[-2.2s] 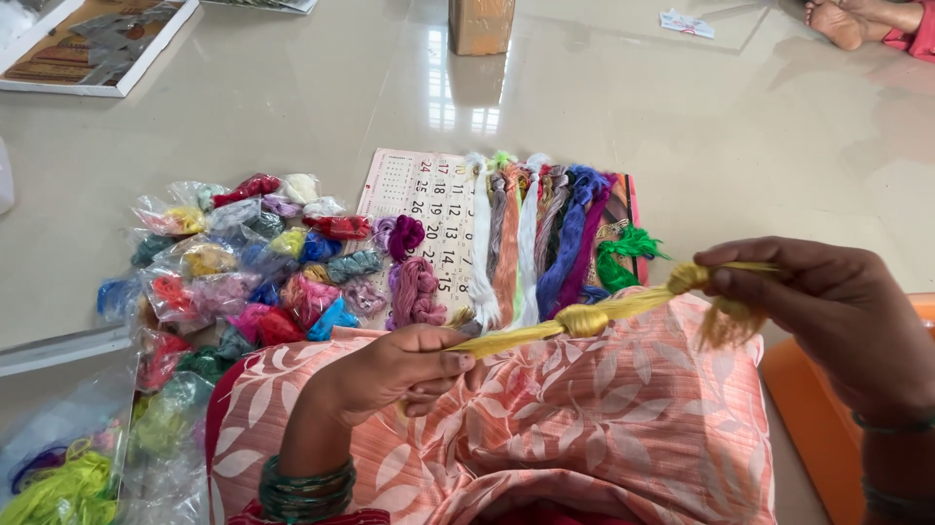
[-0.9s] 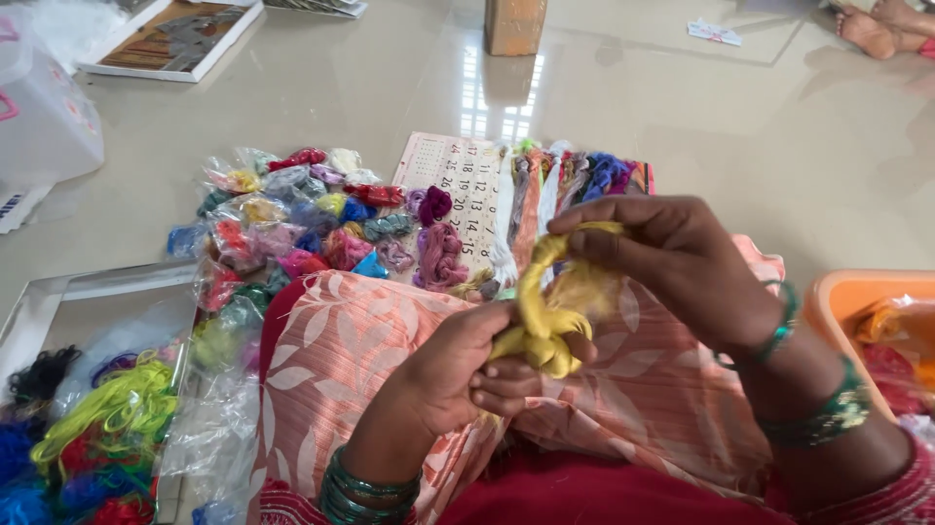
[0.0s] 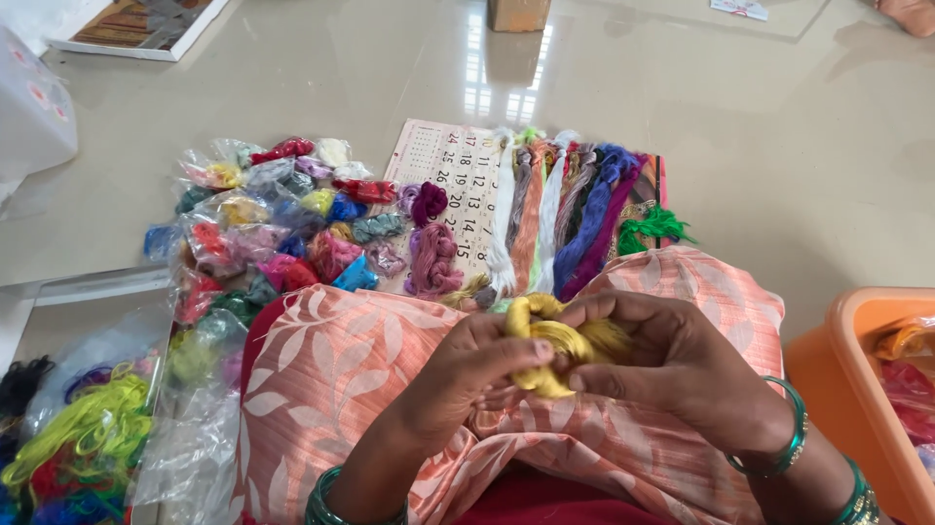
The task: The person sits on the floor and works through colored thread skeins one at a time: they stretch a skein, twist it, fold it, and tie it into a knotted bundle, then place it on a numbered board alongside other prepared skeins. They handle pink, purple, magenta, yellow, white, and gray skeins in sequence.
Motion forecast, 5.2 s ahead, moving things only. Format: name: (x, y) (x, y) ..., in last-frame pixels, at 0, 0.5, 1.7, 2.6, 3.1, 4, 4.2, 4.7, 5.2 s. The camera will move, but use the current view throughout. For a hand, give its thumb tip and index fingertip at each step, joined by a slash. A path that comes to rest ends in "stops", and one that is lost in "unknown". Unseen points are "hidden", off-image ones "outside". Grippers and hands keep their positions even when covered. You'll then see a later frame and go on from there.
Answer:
golden yellow thread skein: (552, 344) (534, 318) (539, 311) (530, 226) (474, 272) (459, 218) (446, 213) stops
white thread skein: (501, 216) (501, 216) (501, 216) (501, 216) (501, 216) (501, 216) (501, 216) (495, 198) (500, 209)
left hand: (537, 344)/(553, 367) (538, 330)/(545, 319) (515, 280)/(522, 295) (499, 189)/(506, 231) (482, 244)/(479, 240) (484, 207)/(460, 184) (481, 204)/(459, 185) (484, 211)/(473, 205) (478, 218)/(467, 214)
right hand: (584, 379)/(554, 329) (555, 311)/(531, 275) (557, 282)/(546, 267) (556, 191)/(561, 171) (514, 246)/(511, 230) (536, 215)/(537, 212) (499, 197)/(501, 183) (488, 137)/(478, 134) (481, 155)/(480, 145)

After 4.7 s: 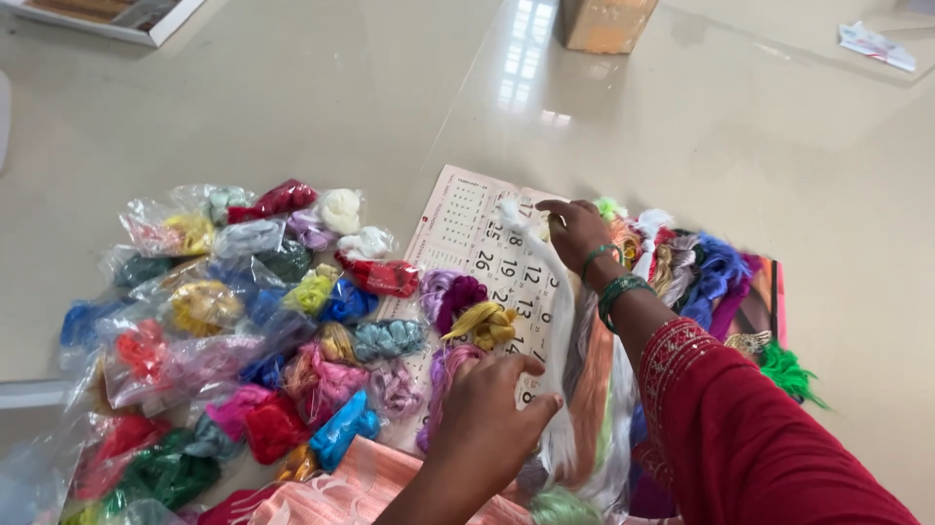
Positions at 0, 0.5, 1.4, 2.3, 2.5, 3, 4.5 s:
white thread skein: (555, 314) (570, 363) outside hidden hidden hidden outside
left hand: (554, 401)/(535, 372) (540, 393)/(521, 369) (520, 424)/(522, 402) outside/(637, 437) outside outside (551, 455)/(540, 450)
right hand: (552, 217)/(539, 208) (544, 254)/(544, 237) unknown

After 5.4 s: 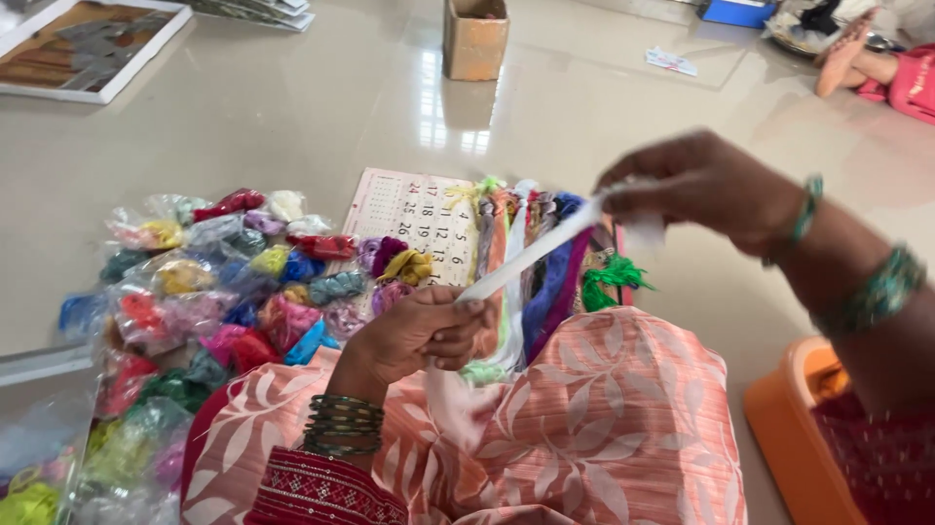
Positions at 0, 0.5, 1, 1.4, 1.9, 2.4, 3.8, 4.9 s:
white thread skein: (523, 262) (463, 309) (494, 328) (487, 315) (509, 311) (529, 312) (518, 304) (542, 289)
left hand: (473, 300)/(489, 323) (443, 268)/(475, 286) (482, 283)/(530, 332) (467, 274)/(524, 311) (508, 318)/(517, 321) (511, 302)/(522, 306) (491, 313)/(500, 271) (534, 319)/(553, 318)
right hand: (612, 203)/(598, 195) (535, 407)/(510, 377) (543, 317)/(533, 300) (527, 324)/(506, 338) (541, 329)/(535, 335) (561, 320)/(568, 331) (613, 286)/(599, 272) (615, 226)/(594, 220)

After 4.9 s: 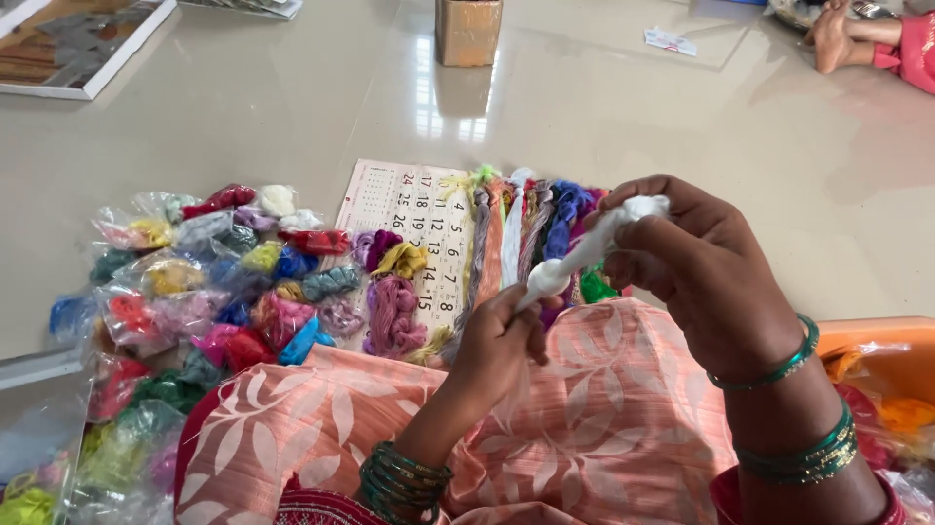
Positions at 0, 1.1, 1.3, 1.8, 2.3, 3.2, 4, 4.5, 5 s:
white thread skein: (549, 277) (617, 280) (635, 272) (661, 292) (655, 284) (489, 365) (505, 306) (513, 309) (525, 305)
left hand: (539, 306)/(558, 305) (583, 325)/(593, 339) (542, 337)/(549, 351) (572, 356)/(548, 275) (568, 337)/(573, 355) (475, 290)/(485, 308) (506, 301)/(522, 330) (507, 308)/(526, 335) (505, 303)/(517, 309)
right hand: (630, 213)/(607, 206) (730, 223)/(702, 215) (760, 220)/(728, 213) (755, 239)/(724, 236) (770, 251)/(757, 238) (525, 439)/(498, 417) (553, 319)/(515, 303) (543, 334)/(522, 322) (568, 305)/(544, 305)

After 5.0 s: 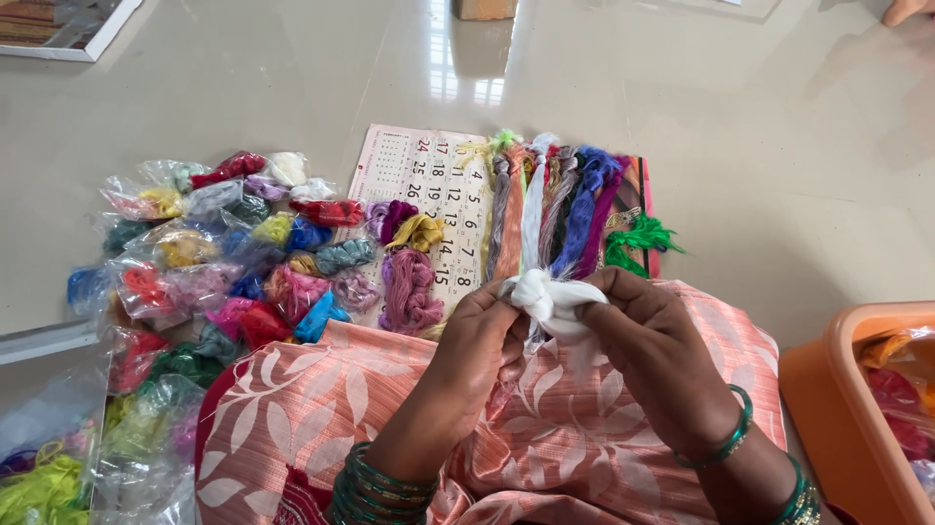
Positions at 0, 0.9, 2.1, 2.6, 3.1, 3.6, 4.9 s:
white thread skein: (544, 300) (538, 297) (543, 293) (549, 300) (541, 300) (555, 279) (397, 240)
left hand: (522, 297)/(535, 304) (506, 284)/(537, 284) (510, 293)/(536, 297) (520, 299)/(541, 317) (508, 285)/(528, 317) (498, 289)/(518, 310) (421, 249)/(401, 256)
right hand: (589, 302)/(564, 301) (570, 329)/(578, 287) (570, 335)/(586, 304) (579, 337)/(580, 305) (573, 353)/(550, 307) (630, 276)/(620, 243) (492, 339)/(477, 319)

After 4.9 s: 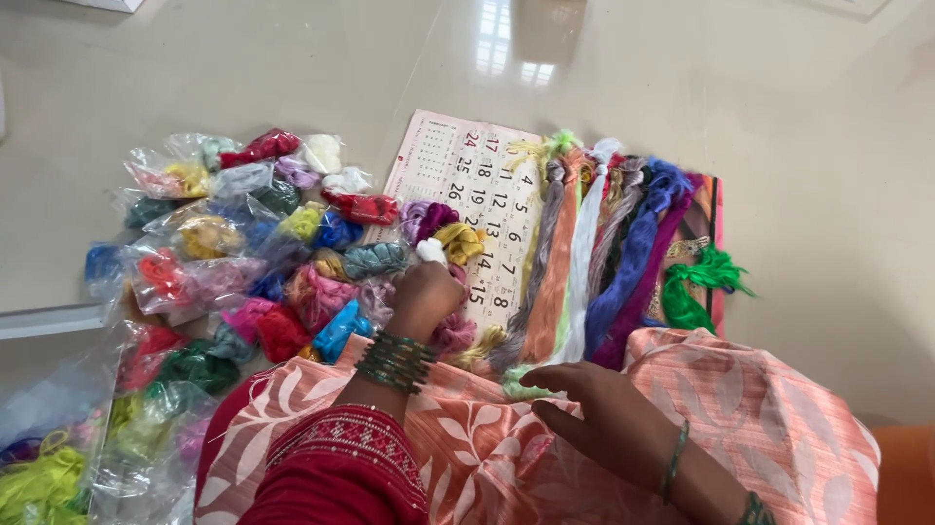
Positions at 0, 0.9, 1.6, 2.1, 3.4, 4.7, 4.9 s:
white thread skein: (431, 257) (429, 280) stops
gray-mauve thread skein: (538, 265) (542, 270) (525, 263) (570, 265) (722, 423) (696, 405) (696, 404)
left hand: (457, 272)/(434, 277) (536, 310)/(525, 298) (508, 236)/(523, 237) (558, 281)/(562, 266) (492, 325)/(483, 303) (462, 356)/(470, 342) (449, 345)/(455, 327)
right hand: (539, 406)/(521, 376) (555, 209)/(547, 197) (546, 243)/(536, 227) (556, 285)/(562, 261) outside (843, 252)/(853, 222) (794, 258)/(798, 234)

